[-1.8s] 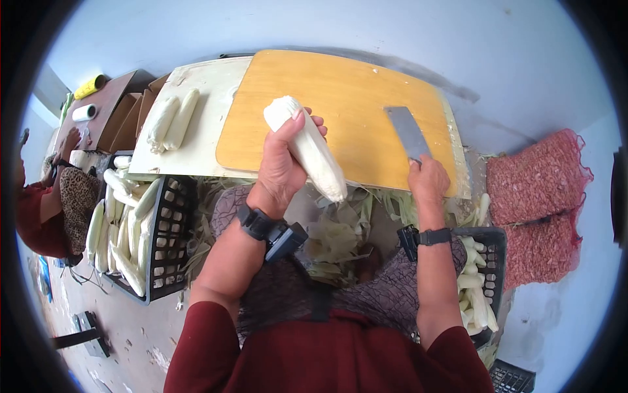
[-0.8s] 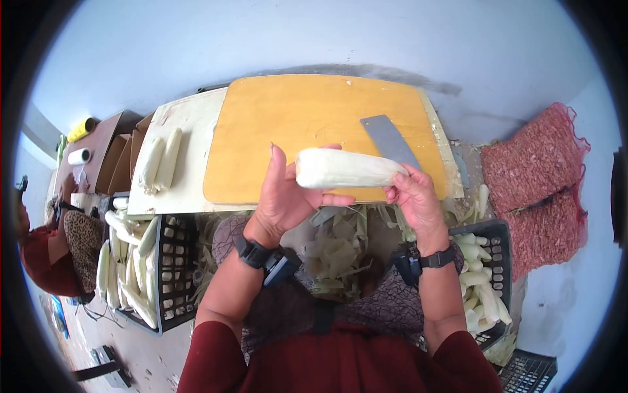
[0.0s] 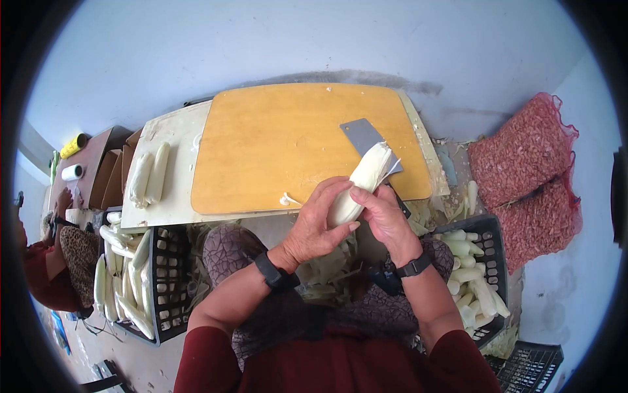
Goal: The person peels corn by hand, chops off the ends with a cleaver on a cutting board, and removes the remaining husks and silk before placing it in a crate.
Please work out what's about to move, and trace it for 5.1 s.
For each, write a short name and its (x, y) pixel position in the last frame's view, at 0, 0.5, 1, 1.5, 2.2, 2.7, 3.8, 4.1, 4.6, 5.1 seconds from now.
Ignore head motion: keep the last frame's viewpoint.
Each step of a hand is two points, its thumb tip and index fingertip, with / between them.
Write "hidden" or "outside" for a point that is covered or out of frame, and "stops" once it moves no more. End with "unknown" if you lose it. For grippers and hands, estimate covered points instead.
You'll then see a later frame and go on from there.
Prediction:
pale ear of corn: (361, 184) (337, 203) (330, 206) (335, 215) (339, 215) (340, 214) (339, 213) (338, 214) (340, 204) (334, 205)
left hand: (351, 224)/(350, 181) (330, 200)/(323, 166) (347, 206)/(310, 153) (309, 181)/(315, 157) (315, 196)/(320, 181) (312, 187)/(316, 182) (317, 194)/(320, 190) (307, 184)/(310, 187) (288, 164)/(304, 185) (343, 197)/(346, 190)
right hand: (357, 188)/(349, 181) (322, 220)/(332, 198) (319, 227)/(335, 202) (326, 240)/(324, 208) (336, 240)/(326, 211) (337, 238)/(327, 205) (335, 239)/(327, 215) (333, 241)/(328, 209) (336, 228)/(333, 201) (322, 224)/(342, 198)

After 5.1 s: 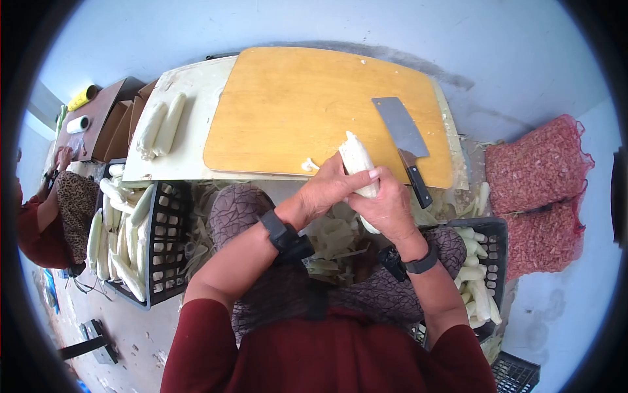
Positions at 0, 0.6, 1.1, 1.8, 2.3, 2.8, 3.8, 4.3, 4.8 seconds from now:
pale ear of corn: (361, 179) (341, 160) (348, 154) (343, 154) (347, 152) (337, 146) (357, 142) (356, 144) (359, 160)
left hand: (376, 171)/(375, 165) (313, 111)/(337, 123) (327, 120)/(351, 130) (331, 127)/(357, 140) (332, 121)/(364, 138) (315, 120)/(349, 130) (343, 139)/(360, 132) (352, 146)/(362, 135) (365, 165)/(367, 155)
right hand: (345, 197)/(369, 173) (371, 171)/(360, 180) (375, 169)/(362, 174) (376, 176)/(367, 164) (380, 179)/(371, 163) (364, 187)/(355, 179) (389, 167)/(372, 166) (382, 170)/(366, 170) (379, 170)/(375, 168)

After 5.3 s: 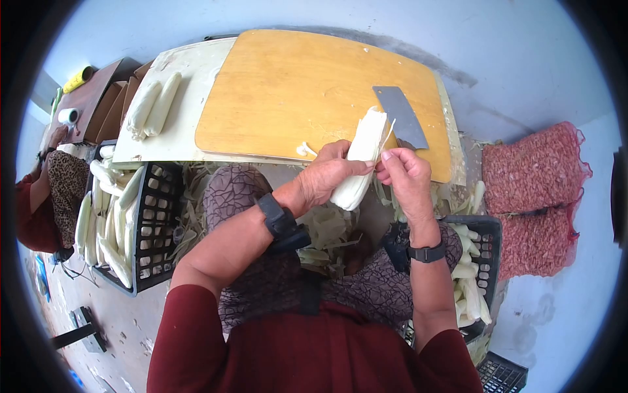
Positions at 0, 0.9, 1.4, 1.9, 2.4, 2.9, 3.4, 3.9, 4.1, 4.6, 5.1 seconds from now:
pale ear of corn: (360, 159) (365, 172) (362, 173) (366, 182) (360, 189) (357, 182) (360, 179) (360, 183) stops
left hand: (373, 164)/(370, 155) (373, 175)/(373, 169) (372, 163)/(377, 167) (379, 173)/(385, 175) (382, 196)/(379, 182) (379, 190)/(368, 168) (374, 189)/(367, 163) (380, 187)/(378, 165) (380, 185)/(378, 171) (379, 179)/(375, 171) (378, 171)/(385, 175)
right hand: (383, 153)/(380, 159) (415, 144)/(408, 160) (408, 145)/(409, 133) (390, 157)/(380, 150) (399, 145)/(392, 148) (387, 160)/(385, 166) (389, 160)/(388, 167) (396, 158)/(392, 166) (394, 157)/(391, 166) (407, 147)/(405, 148) (392, 167)/(370, 147)

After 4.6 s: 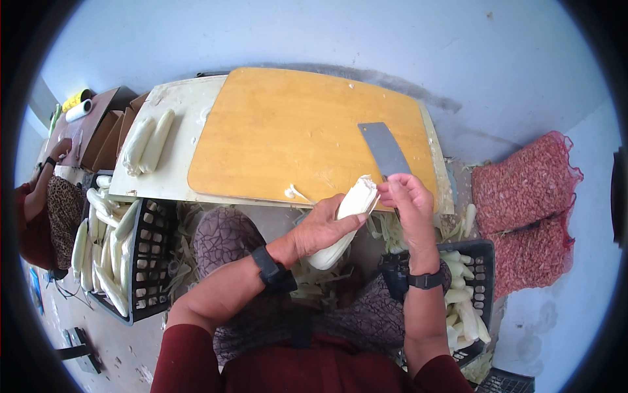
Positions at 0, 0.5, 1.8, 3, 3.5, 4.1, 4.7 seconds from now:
pale ear of corn: (344, 223) (346, 226) (345, 213) (352, 209) (342, 187) (354, 204) (345, 222)
left hand: (363, 217)/(360, 209) (361, 211)/(370, 213) (340, 179)/(368, 202) (345, 190)/(366, 213) (324, 173)/(353, 182) (342, 187)/(367, 197) (337, 189)/(362, 206)
right hand: (390, 184)/(389, 184) (373, 207)/(354, 187) (399, 177)/(372, 183) (409, 172)/(396, 171) (319, 247)/(313, 201) (419, 180)/(424, 150) (357, 204)/(349, 172)

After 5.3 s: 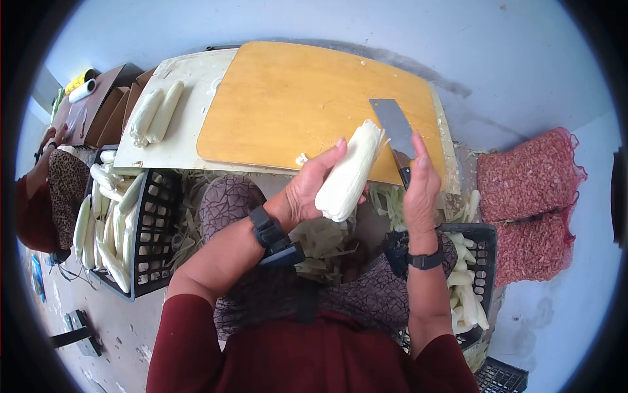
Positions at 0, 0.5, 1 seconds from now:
pale ear of corn: (350, 172) (355, 191) (354, 179)
left hand: (336, 137)/(369, 156) (348, 156)/(373, 176) (351, 145)/(377, 161)
right hand: (422, 158)/(416, 140) (374, 173)/(371, 140) (366, 199)/(367, 153)

